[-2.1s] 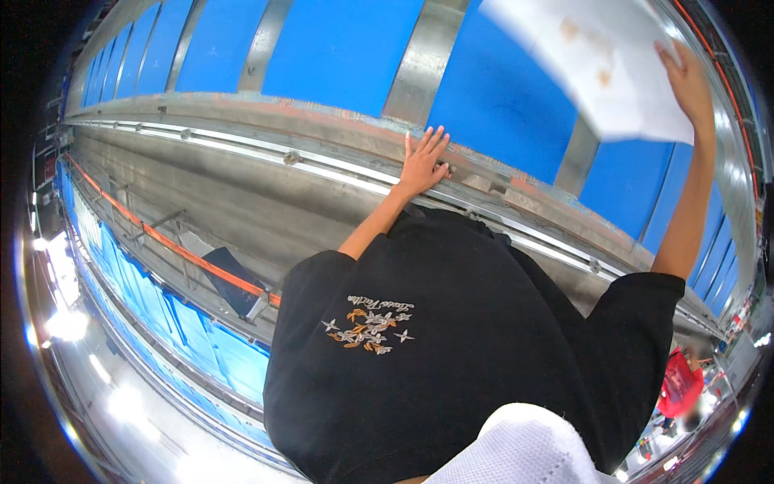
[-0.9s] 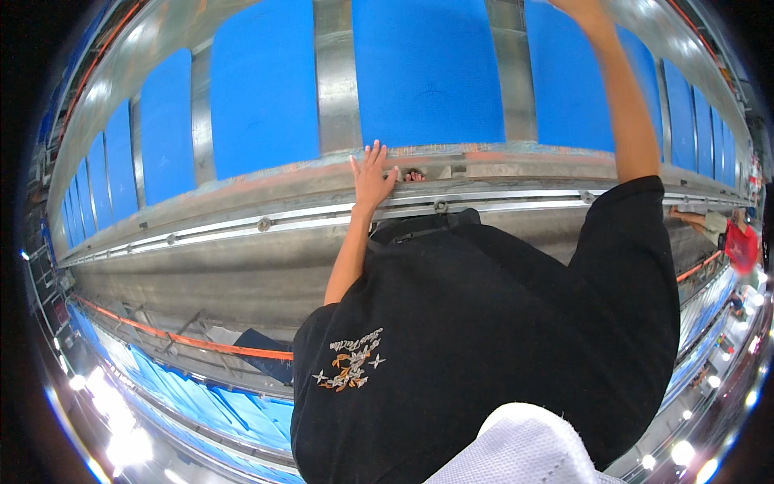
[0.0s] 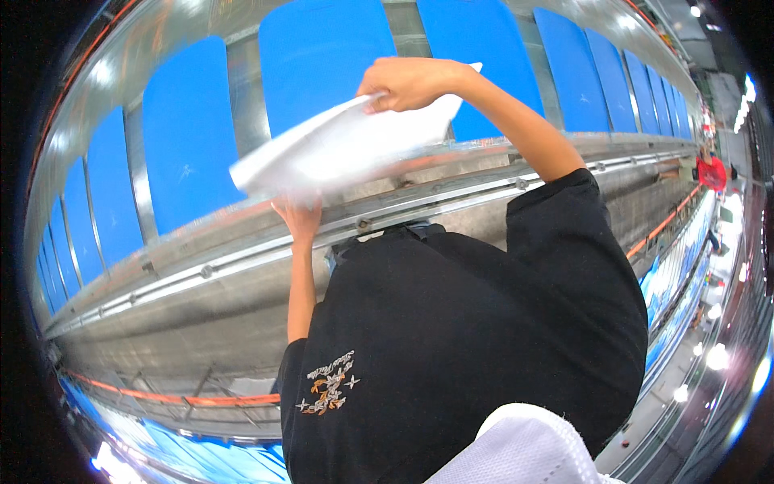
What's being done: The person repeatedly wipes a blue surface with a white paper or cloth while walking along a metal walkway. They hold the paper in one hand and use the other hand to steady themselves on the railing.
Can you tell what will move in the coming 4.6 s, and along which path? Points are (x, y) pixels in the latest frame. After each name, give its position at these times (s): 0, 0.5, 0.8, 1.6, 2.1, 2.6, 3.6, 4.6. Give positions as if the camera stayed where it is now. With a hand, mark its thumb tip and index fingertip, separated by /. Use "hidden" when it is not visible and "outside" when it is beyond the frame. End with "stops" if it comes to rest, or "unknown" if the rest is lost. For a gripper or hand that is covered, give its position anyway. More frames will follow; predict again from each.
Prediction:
stained white paper-covered board: (345, 143) (290, 68) (314, 11) (311, 10) outside outside (273, 61) (125, 177)
left hand: (320, 193)/(297, 176) (308, 196)/(291, 177) (302, 185)/(294, 170) (304, 186)/(293, 169) (304, 184)/(293, 168) (305, 183)/(294, 166) (274, 210)/(258, 194) (182, 241)/(170, 227)
right hand: (371, 104)/(370, 91) (320, 84)/(307, 78) outside (344, 39)/(327, 26) outside outside outside (135, 162)/(135, 152)

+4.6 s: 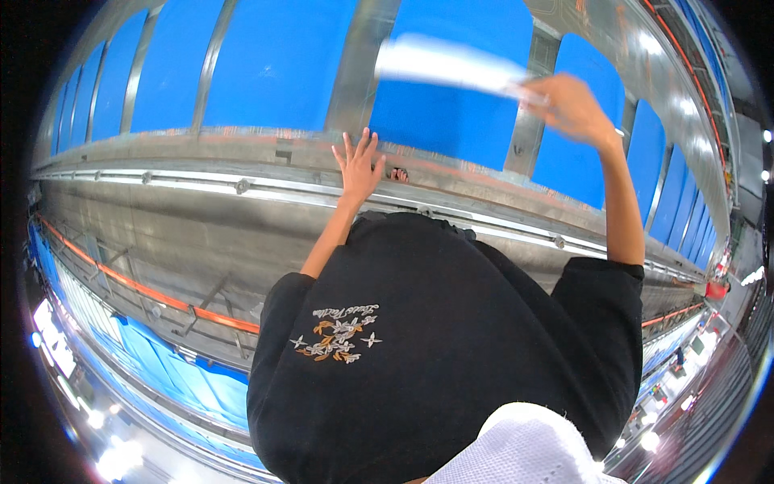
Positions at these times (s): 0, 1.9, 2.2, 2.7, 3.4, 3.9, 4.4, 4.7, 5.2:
stained white paper-covered board: (457, 67) (488, 117) (543, 7) outside outside outside (242, 7) (203, 65) outside
left hand: (380, 159)/(373, 136) (388, 157)/(379, 128) (389, 159)/(379, 128) (381, 187)/(370, 157) (258, 136)/(241, 115) (237, 144)/(227, 120) stops
right hand: (532, 93)/(521, 75) (565, 63)/(567, 47) (560, 56)/(566, 44) (589, 29)/(585, 7) outside outside outside (223, 47)/(241, 35) (234, 2)/outside

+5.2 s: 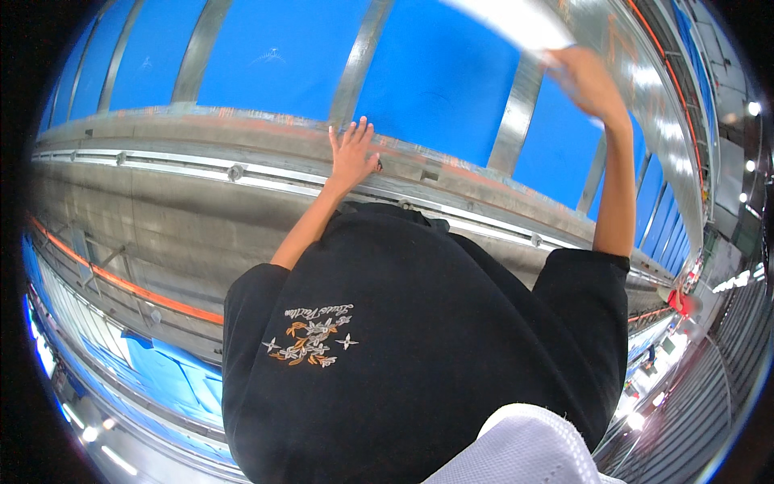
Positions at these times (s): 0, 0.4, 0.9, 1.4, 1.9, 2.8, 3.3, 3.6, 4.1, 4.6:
stained white paper-covered board: (514, 17) (567, 32) (512, 49) (494, 83) (410, 133) outside outside outside outside hidden
left hand: (373, 155)/(369, 125) (374, 154)/(369, 124) (377, 154)/(372, 125) (380, 150)/(372, 123) (317, 139)/(310, 125) (227, 123)/(223, 98) (217, 128)/(219, 102) (217, 130)/(219, 104) unknown
right hand: (547, 61)/(548, 50) (592, 26)/(602, 16) (585, 38)/(589, 25) (589, 60)/(590, 46) (494, 77)/(480, 60) outside outside outside outside outside

